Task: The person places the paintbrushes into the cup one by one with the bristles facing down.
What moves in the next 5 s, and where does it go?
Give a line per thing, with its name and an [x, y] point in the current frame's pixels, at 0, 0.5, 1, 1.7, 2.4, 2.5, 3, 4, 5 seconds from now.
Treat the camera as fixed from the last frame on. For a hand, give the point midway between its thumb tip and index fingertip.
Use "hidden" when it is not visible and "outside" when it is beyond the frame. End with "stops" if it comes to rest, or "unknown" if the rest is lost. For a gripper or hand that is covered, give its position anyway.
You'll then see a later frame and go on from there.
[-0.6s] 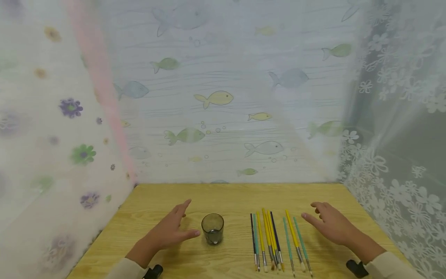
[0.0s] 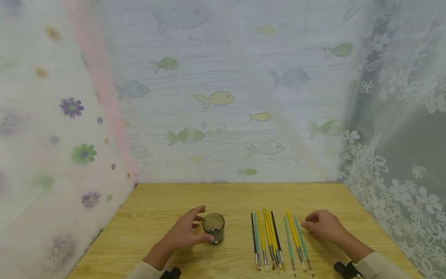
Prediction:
teal paintbrush: [303, 245] [303, 245] [304, 245] [304, 245] [292, 221] [291, 219] [278, 204] [245, 198] [233, 207]
left hand: [208, 220] [212, 223] [217, 224] [216, 227] [218, 222] [218, 222] [218, 221] [218, 221] [219, 218]
right hand: [301, 222] [297, 232] [296, 233] [297, 231] [287, 210] [286, 208] [277, 195] [248, 190] [233, 199]

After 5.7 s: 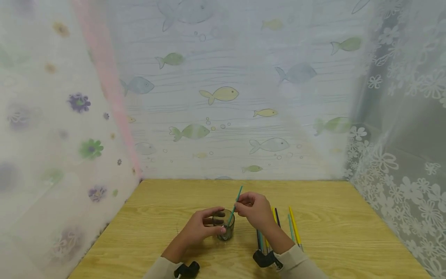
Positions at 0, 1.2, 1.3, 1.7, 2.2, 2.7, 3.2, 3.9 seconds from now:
right hand: [234, 203] [244, 200] [246, 200] [260, 200] [274, 205] [286, 210] [290, 216] [289, 218]

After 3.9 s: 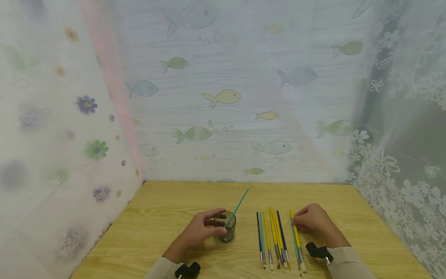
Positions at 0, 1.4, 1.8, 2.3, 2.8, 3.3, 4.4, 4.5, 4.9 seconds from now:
thick yellow paintbrush: [298, 240] [287, 219] [283, 213] [279, 206] [268, 197] [256, 196] [248, 197] [247, 197] [240, 205]
right hand: [291, 221] [286, 199] [283, 195] [282, 189] [273, 182] [262, 182] [255, 185] [253, 186] [244, 194]

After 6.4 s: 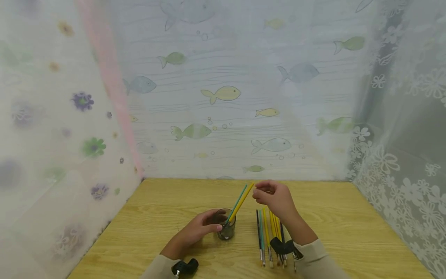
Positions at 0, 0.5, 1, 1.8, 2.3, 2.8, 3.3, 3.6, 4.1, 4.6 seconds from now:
thin teal paintbrush: [293, 246] [293, 246] [293, 246] [293, 246] [295, 243] [295, 238] [294, 235] [293, 231] stops
right hand: [252, 189] [263, 186] [275, 189] [292, 205] [292, 224] [289, 216] [288, 223] [287, 220] [287, 223] [287, 218]

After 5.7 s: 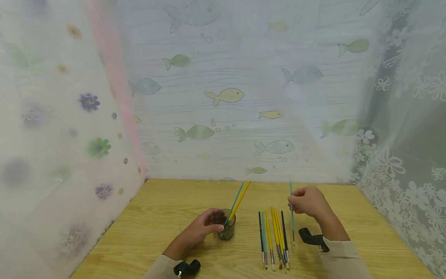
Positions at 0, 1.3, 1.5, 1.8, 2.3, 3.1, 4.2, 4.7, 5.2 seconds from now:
thin teal paintbrush: [292, 213] [281, 200] [279, 198] [271, 196] [260, 196] [252, 203] [250, 204] [250, 200] [242, 206]
right hand: [287, 200] [274, 192] [271, 190] [267, 188] [260, 190] [251, 196] [249, 197] [250, 194] [242, 200]

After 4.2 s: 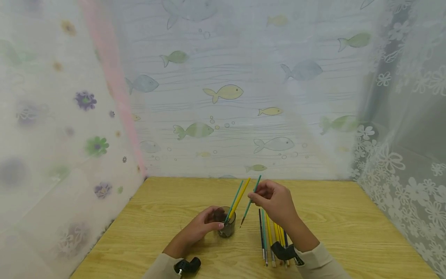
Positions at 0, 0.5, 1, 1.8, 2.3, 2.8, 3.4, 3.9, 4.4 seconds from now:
thin teal paintbrush: [250, 201] [250, 198] [242, 204] [239, 213] [238, 208] stops
dark blue paintbrush: [286, 237] [286, 237] hidden hidden hidden [288, 238] [291, 237] [295, 235] [294, 235]
right hand: [249, 195] [249, 192] [242, 198] [236, 208] [246, 210] [270, 214] [279, 215] [285, 221] [288, 227]

